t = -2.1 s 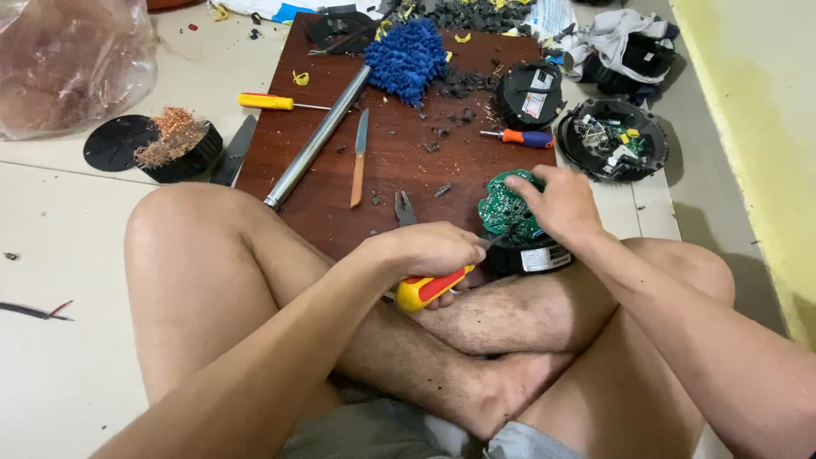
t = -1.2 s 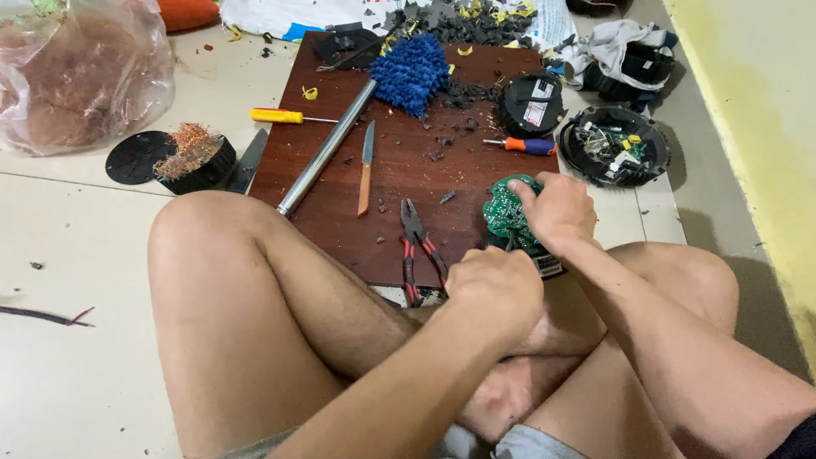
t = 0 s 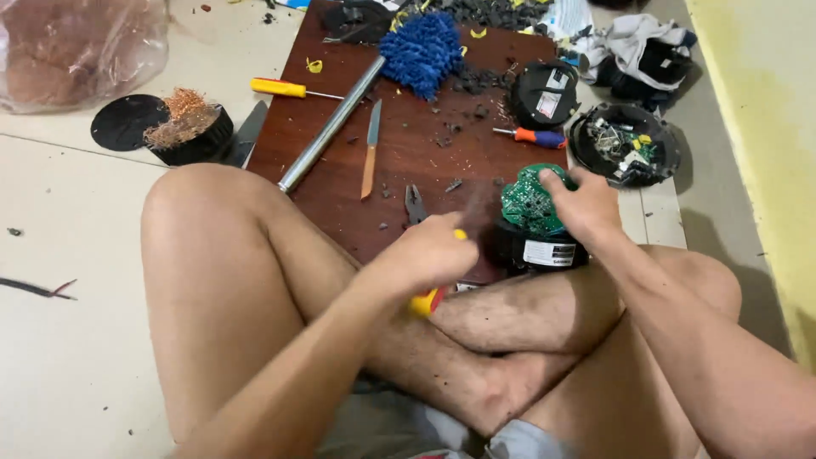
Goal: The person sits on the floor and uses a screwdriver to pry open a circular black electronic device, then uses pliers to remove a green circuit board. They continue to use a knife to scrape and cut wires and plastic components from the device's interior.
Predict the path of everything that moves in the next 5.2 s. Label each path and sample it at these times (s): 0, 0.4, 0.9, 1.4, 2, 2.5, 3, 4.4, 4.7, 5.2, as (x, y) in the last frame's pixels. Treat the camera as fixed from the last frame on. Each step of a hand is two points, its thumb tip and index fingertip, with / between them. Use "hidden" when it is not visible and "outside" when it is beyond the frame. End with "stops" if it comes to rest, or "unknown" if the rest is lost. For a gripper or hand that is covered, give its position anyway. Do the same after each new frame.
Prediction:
large yellow and red screwdriver: (444, 265) (459, 258) (473, 256) (450, 265) (443, 223) (452, 214) (542, 221) (453, 217) (426, 208) (370, 156)
green circuit board: (535, 199) (534, 199) (535, 200) (529, 202) (534, 197) (543, 196) (552, 193) (536, 201) stops
round black device housing: (542, 242) (540, 242) (540, 246) (537, 250) (545, 242) (552, 241) (563, 241) (539, 248) (528, 245) (522, 229)
left hand: (475, 256)/(474, 240) (491, 249)/(488, 244) (494, 242)/(487, 254) (464, 266)/(471, 252) (449, 225)/(439, 236) (455, 219)/(437, 226) (544, 235)/(517, 241) (454, 220)/(439, 228) (430, 215)/(416, 214) (440, 166)/(412, 176)
right hand: (545, 176)/(563, 180) (547, 197)/(562, 181) (549, 198)/(564, 182) (542, 197)/(558, 180) (543, 184)/(556, 177) (554, 177)/(559, 180) (573, 149)/(582, 174) (533, 186)/(555, 179) (545, 192)/(551, 190) (530, 215)/(535, 197)

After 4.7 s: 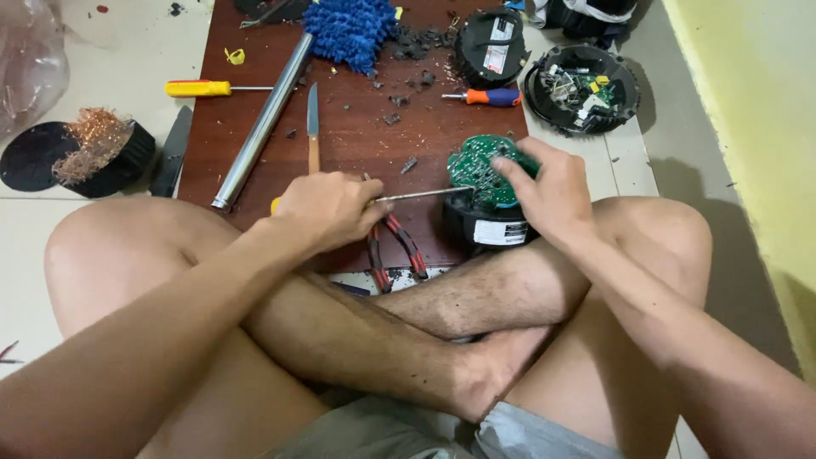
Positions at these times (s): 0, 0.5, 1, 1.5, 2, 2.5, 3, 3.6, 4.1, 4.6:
large yellow and red screwdriver: (372, 200) (303, 153) (292, 174) stops
green circuit board: (487, 171) (486, 176) (455, 217) (457, 201) (447, 176) (454, 175) (454, 171) (446, 186) (443, 180) (451, 180)
round black device housing: (490, 219) (479, 205) (460, 242) (469, 221) (477, 192) (479, 200) (469, 203) (463, 209) stops
red and black pliers: (386, 233) (386, 233) (386, 233) (386, 233) (386, 233) (386, 233) (386, 233) (386, 233) (385, 218) (369, 190)
black cable with metal ring: hidden (460, 242) (449, 165) (474, 148) hidden hidden hidden (422, 158) (429, 153) (436, 154)
left hand: (381, 205)/(369, 205) (385, 151)/(361, 164) (433, 221)/(407, 216) (427, 207)/(418, 183) (480, 215)/(464, 193) (474, 205)/(434, 178) (466, 195)/(428, 163) (391, 181)/(359, 183) (412, 244)/(350, 228) (336, 192)/(328, 197)
right hand: (499, 162)/(505, 158) (484, 189)/(489, 169) (488, 193)/(493, 175) (486, 182)/(493, 167) (491, 167)/(506, 162) (491, 178)/(506, 169) (484, 187)/(502, 174) (483, 177)/(502, 156) (445, 210)/(489, 155) (436, 213)/(482, 160)

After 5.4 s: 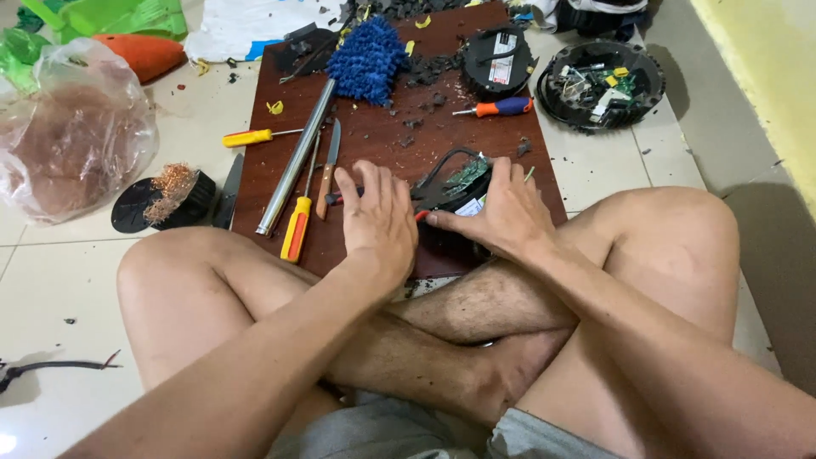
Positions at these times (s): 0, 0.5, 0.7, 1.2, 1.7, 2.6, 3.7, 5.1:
green circuit board: (467, 176) (449, 175) (447, 173) (442, 173) (442, 167) (438, 166) (419, 160) (433, 163)
round black device housing: (459, 213) (447, 204) (450, 205) (459, 201) (463, 200) (466, 198) (421, 210) (452, 202)
red and black pliers: (411, 215) (407, 206) (404, 203) (391, 197) (387, 186) (371, 174) (344, 210) (371, 208)
black cable with metal ring: (444, 158) (436, 153) (437, 154) (434, 156) (434, 154) (432, 152) (459, 239) (419, 146)
left hand: (403, 207)/(389, 184) (393, 215)/(382, 211) (389, 226)/(382, 217) (377, 221)/(372, 212) (375, 212)/(372, 210) (356, 204)/(366, 209) (344, 231)/(355, 221) (373, 236)/(368, 210)
right hand: (435, 217)/(493, 172) (425, 199)/(470, 151) (428, 205)/(463, 150) (441, 200)/(462, 147) (455, 198)/(464, 146) (455, 199)/(463, 146) (486, 203)/(480, 197) (447, 189)/(473, 147)

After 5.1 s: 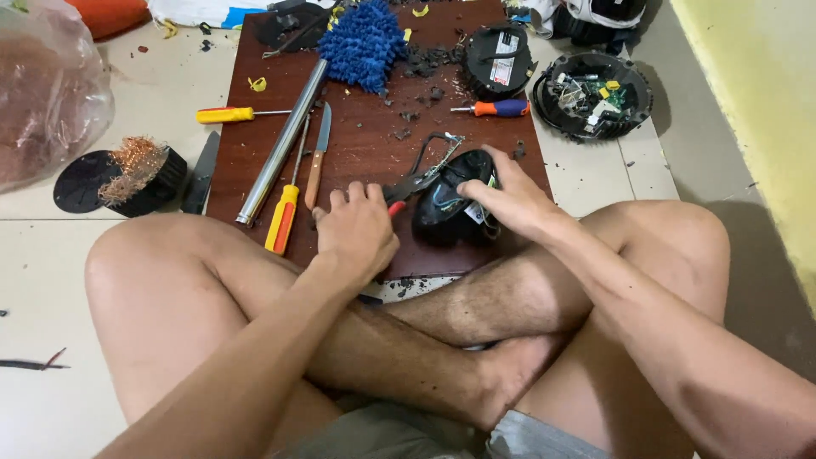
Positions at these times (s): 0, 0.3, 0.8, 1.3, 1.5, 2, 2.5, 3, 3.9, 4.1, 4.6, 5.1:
green circuit board: (440, 161) (437, 172) (447, 168) (441, 173) (437, 173) (428, 178) (432, 187) (436, 194) (382, 149) (385, 162) (393, 152) (393, 152)
round black device housing: (454, 201) (456, 210) (458, 213) (456, 215) (456, 218) (462, 215) (467, 225) (467, 225) (462, 196) (460, 200) (441, 187) (451, 214)
red and black pliers: (390, 204) (393, 216) (374, 205) (428, 233) (444, 223) (440, 231) (447, 239) (439, 252) (372, 202) (367, 219) (360, 260) (360, 260)
black cable with metal ring: (427, 142) (418, 160) (438, 154) (424, 159) (418, 161) (407, 165) (416, 175) (416, 175) (498, 224) (498, 223) (472, 206) (490, 199)
left hand: (374, 230)/(368, 203) (391, 231)/(367, 207) (360, 232)/(343, 230) (427, 249)/(415, 255) (444, 222)/(428, 235) (437, 243)/(428, 228) (450, 236)/(434, 254) (453, 254)/(423, 251) (375, 231)/(370, 231) (366, 238)/(352, 229) (449, 197)/(434, 193) (421, 188)/(424, 197)
right hand: (457, 189)/(481, 147) (463, 188)/(479, 164) (486, 174)/(493, 176) (481, 179)/(487, 171) (472, 189)/(477, 171) (494, 173)/(502, 164) (408, 277)/(393, 280) (409, 262)/(397, 271) (492, 157)/(524, 164) (468, 172)/(491, 179) (461, 240)/(475, 163) (498, 181)/(491, 178)

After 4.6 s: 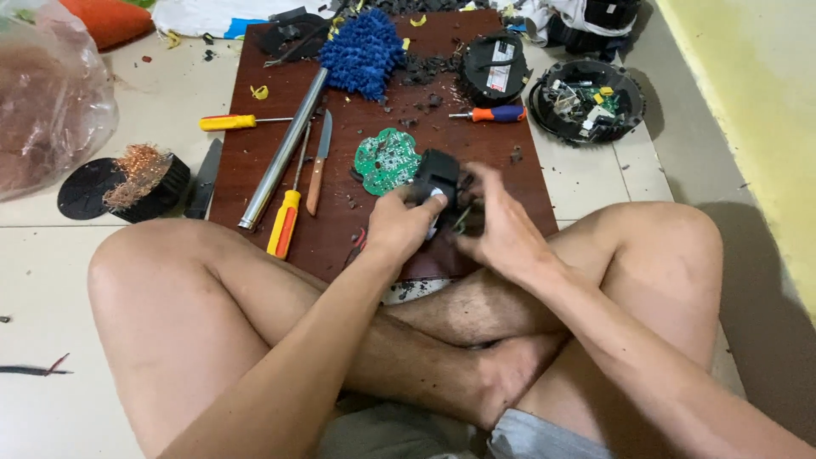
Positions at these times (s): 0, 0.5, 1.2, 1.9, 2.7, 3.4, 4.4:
round black device housing: (436, 191) (447, 218) (452, 237) (452, 240) (442, 234) stops
black cable with metal ring: (467, 210) (484, 204) (469, 207) (459, 209) (434, 204) (441, 203) (431, 208)
left hand: (444, 201)/(429, 197) (417, 192)/(420, 202) (409, 222)/(396, 202) (415, 222)/(413, 220) (412, 214)/(411, 209) (406, 228)/(408, 215) (412, 218)/(407, 218)
right hand: (456, 243)/(469, 168) (492, 186)/(486, 183) (464, 218)/(466, 208) (468, 222)/(461, 213) (440, 203)/(444, 197) (442, 207)/(440, 201) (428, 220)/(429, 209)

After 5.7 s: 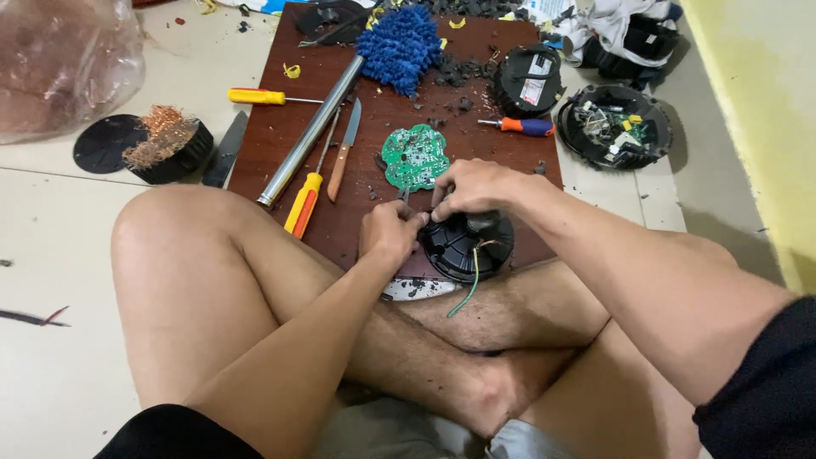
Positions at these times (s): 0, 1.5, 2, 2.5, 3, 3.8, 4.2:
wooden-handled knife: (344, 149) (344, 149) (344, 149) (344, 149) (352, 161) (553, 221) (548, 227)
black cable with metal ring: (459, 214) (479, 167) (478, 171) (507, 192) (518, 211) (517, 214) (515, 217)
left hand: (421, 222)/(414, 223) (437, 209)/(419, 201) (464, 165)/(466, 182) (412, 201)/(401, 201) (352, 185)/(329, 177) (537, 279)/(518, 235) (533, 282)/(516, 252)
right hand: (437, 219)/(435, 209) (489, 159)/(492, 163) (491, 146)/(483, 159) (513, 183)/(514, 182) (542, 198)/(527, 202) (548, 201)/(521, 214) (539, 214)/(527, 218)

